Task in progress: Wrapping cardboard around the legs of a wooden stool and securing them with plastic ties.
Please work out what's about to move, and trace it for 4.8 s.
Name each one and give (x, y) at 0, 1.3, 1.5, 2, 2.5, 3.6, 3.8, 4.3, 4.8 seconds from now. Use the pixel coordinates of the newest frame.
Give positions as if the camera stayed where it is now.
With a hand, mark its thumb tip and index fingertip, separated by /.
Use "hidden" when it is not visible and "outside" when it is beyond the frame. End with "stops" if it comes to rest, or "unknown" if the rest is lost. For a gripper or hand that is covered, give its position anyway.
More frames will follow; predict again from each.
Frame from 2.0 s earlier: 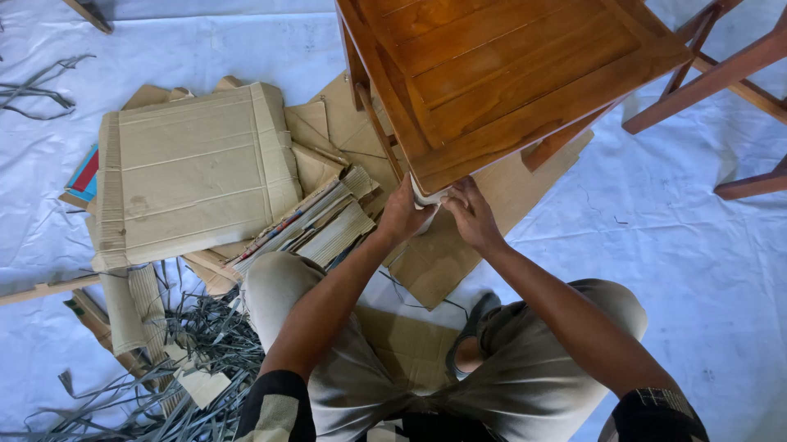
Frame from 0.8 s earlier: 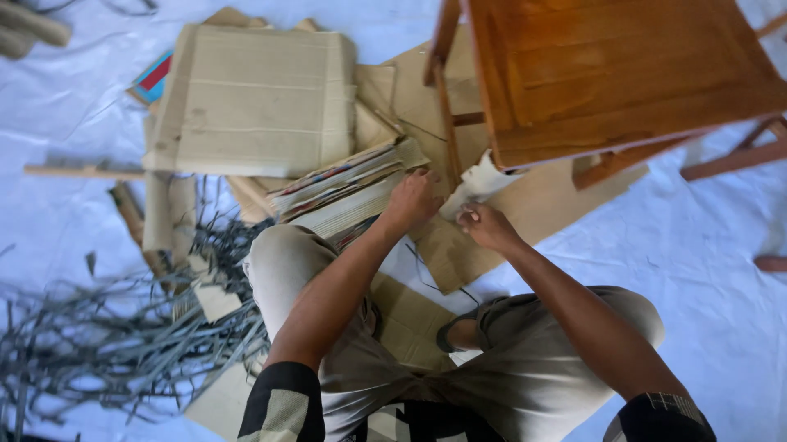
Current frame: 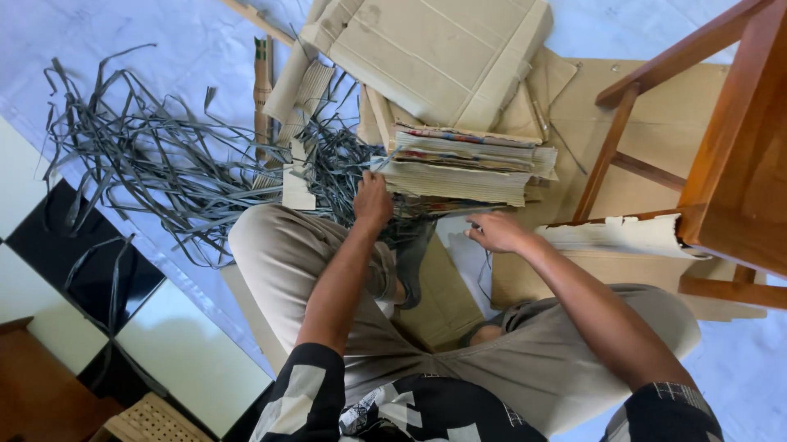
gray plastic tie: hidden (487, 152) (503, 166) (553, 193) (610, 249) (649, 250) (656, 250) (636, 232) (645, 231)
corrugated cardboard sleeve: (619, 237) (619, 237) (619, 237) (619, 237) (619, 237) (638, 238) (643, 239) (631, 243) (650, 245)
left hand: (387, 194)/(376, 178) (454, 140)/(459, 124) (479, 139)/(476, 133) (548, 167)/(547, 168) (616, 238)/(616, 216) (647, 255)/(655, 203) (652, 259)/(664, 204) (622, 230)/(665, 206) (673, 200)/(666, 206)
right hand: (470, 232)/(465, 224) (511, 173)/(496, 176) (527, 183)/(512, 186) (559, 241)/(555, 242) (609, 270)/(603, 270) (711, 270)/(706, 266) (674, 260)/(671, 257) (640, 238)/(659, 254) (641, 243)/(659, 255)

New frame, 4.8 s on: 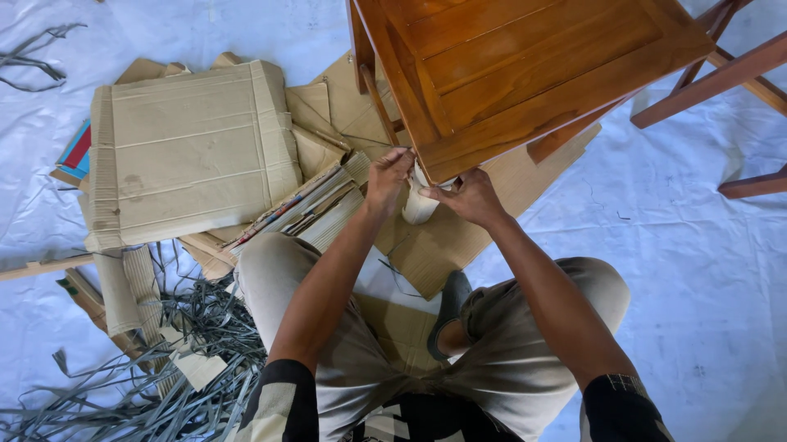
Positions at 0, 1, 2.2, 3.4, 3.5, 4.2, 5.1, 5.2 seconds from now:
gray plastic tie: (421, 183) (428, 186) (427, 202) (428, 197) stops
left hand: (415, 149)/(417, 155) (420, 185)/(417, 188) (433, 198)/(428, 201) (428, 215)/(426, 202) (428, 215)/(427, 203) (423, 204)/(424, 199) (419, 187)/(425, 194) (434, 191)/(433, 192)
right hand: (423, 196)/(445, 190) (429, 189)/(456, 182) (425, 214)/(427, 223) (423, 192)/(427, 191) (424, 192)/(427, 193) (433, 202)/(431, 196) stops

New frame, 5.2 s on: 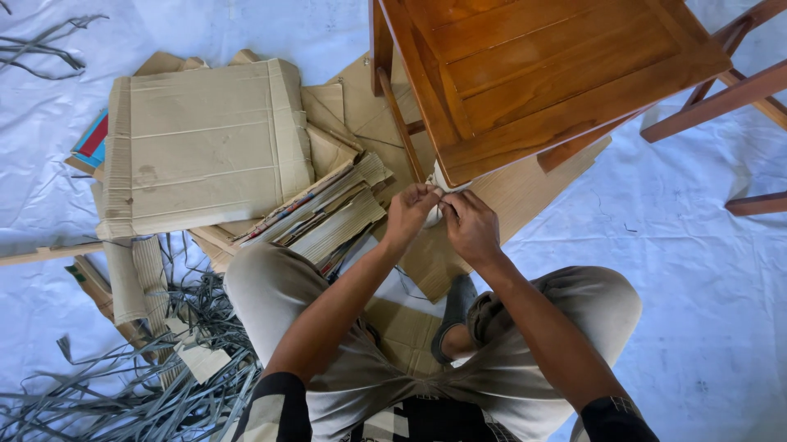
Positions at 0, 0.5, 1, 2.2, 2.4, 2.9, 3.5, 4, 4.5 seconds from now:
left hand: (443, 193)/(441, 195) (437, 196)/(438, 194) (439, 201)/(440, 193) (424, 193)/(414, 201) (433, 209)/(427, 215) (434, 214)/(430, 222) (427, 191)/(421, 200) (434, 219)/(435, 223) (431, 188)/(436, 200)
right hand: (440, 205)/(441, 204) (442, 201)/(449, 202) (442, 205)/(440, 200) (464, 204)/(457, 199) (465, 204)/(459, 201) (465, 208)/(457, 204) (459, 215)/(452, 208) (448, 211)/(437, 202) (439, 208)/(437, 204)

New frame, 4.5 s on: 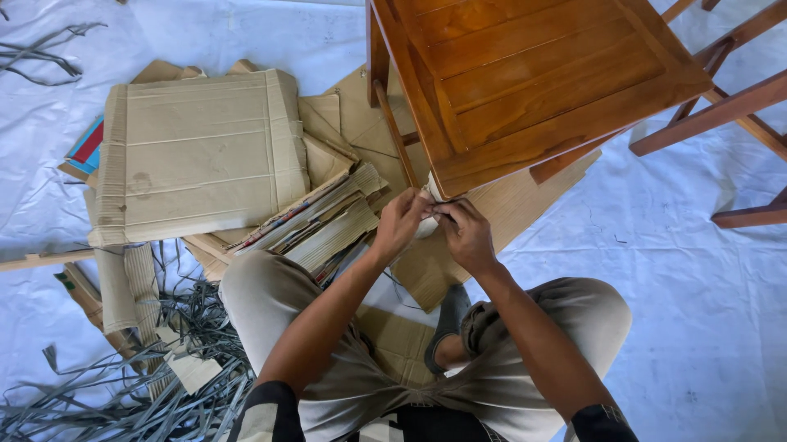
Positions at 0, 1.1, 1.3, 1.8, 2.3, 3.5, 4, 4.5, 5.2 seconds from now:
left hand: (427, 195)/(433, 207) (440, 204)/(442, 209) (441, 205)/(442, 209) (434, 210)/(436, 213) (428, 218)/(434, 207) (422, 197)/(422, 190) (423, 194)/(425, 188) (420, 191)/(425, 183) (432, 218)/(427, 175)
right hand: (436, 215)/(433, 211) (441, 213)/(449, 209) (441, 213)/(447, 211) (440, 216)/(437, 210) (437, 218)/(435, 212) (444, 220)/(448, 217) (440, 227)/(442, 226) (440, 234)/(440, 228) (434, 220)/(450, 212)

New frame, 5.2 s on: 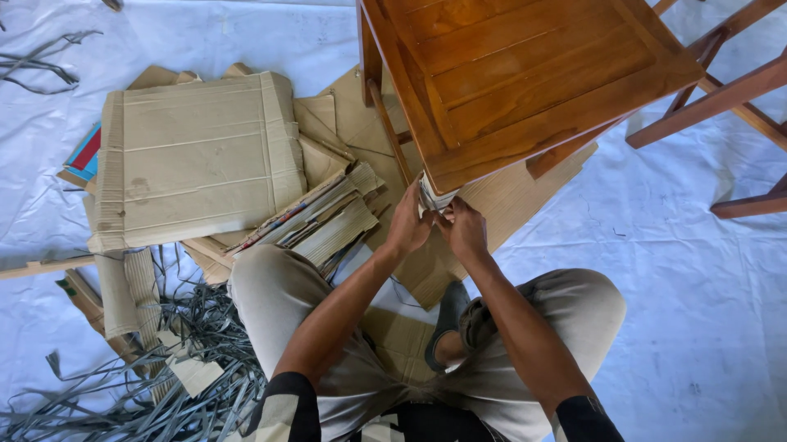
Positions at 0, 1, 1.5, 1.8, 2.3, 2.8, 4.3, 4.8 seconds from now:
gray plastic tie: hidden hidden hidden hidden hidden hidden (407, 226) (405, 186)
left hand: (430, 215)/(424, 171) (390, 250)/(384, 229) (344, 273)/(337, 261) (326, 292)/(317, 281) (269, 310)/(259, 299) (244, 306)/(233, 297) (399, 208)/(399, 226) (403, 192)/(402, 179)
right hand: (433, 217)/(448, 208) (400, 249)/(412, 246) (348, 263)/(355, 257) (330, 270)/(337, 258) (325, 281)/(330, 274) (327, 280)/(332, 272) (407, 225)/(409, 237) (480, 201)/(486, 202)

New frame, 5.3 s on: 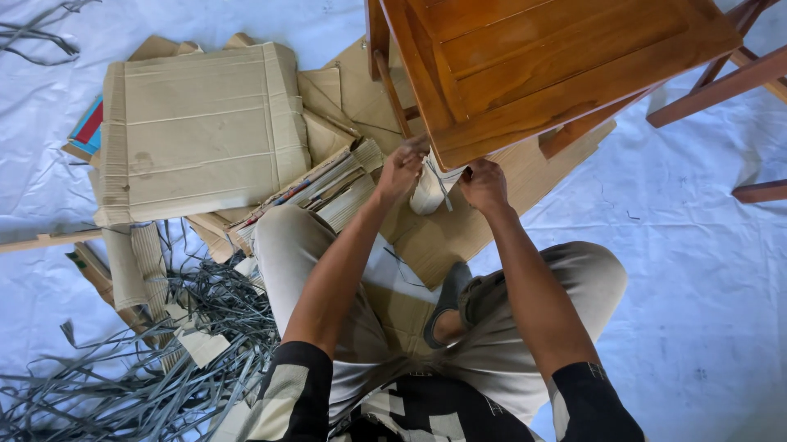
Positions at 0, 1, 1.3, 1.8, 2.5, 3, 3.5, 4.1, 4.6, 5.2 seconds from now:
gray plastic tie: (425, 156) (431, 189) (433, 195) (432, 200) (432, 201) (428, 208) (424, 215) (428, 208) stops
left hand: (422, 154)/(432, 146) (429, 184)/(428, 183) (425, 187)/(427, 187) (426, 188)/(425, 185) (418, 181)/(423, 183) (425, 203)/(424, 200) (429, 206)/(427, 204) (429, 212)/(428, 205) (428, 225)/(427, 217) (427, 207)/(432, 200)
right hand: (466, 168)/(468, 172) (460, 194)/(457, 187) (448, 203)/(442, 200) (436, 208)/(432, 203) (436, 208)/(436, 207) (424, 220)/(421, 217) (413, 235)/(413, 231) (430, 206)/(431, 195) (427, 202)/(429, 194) (439, 225)/(436, 219)

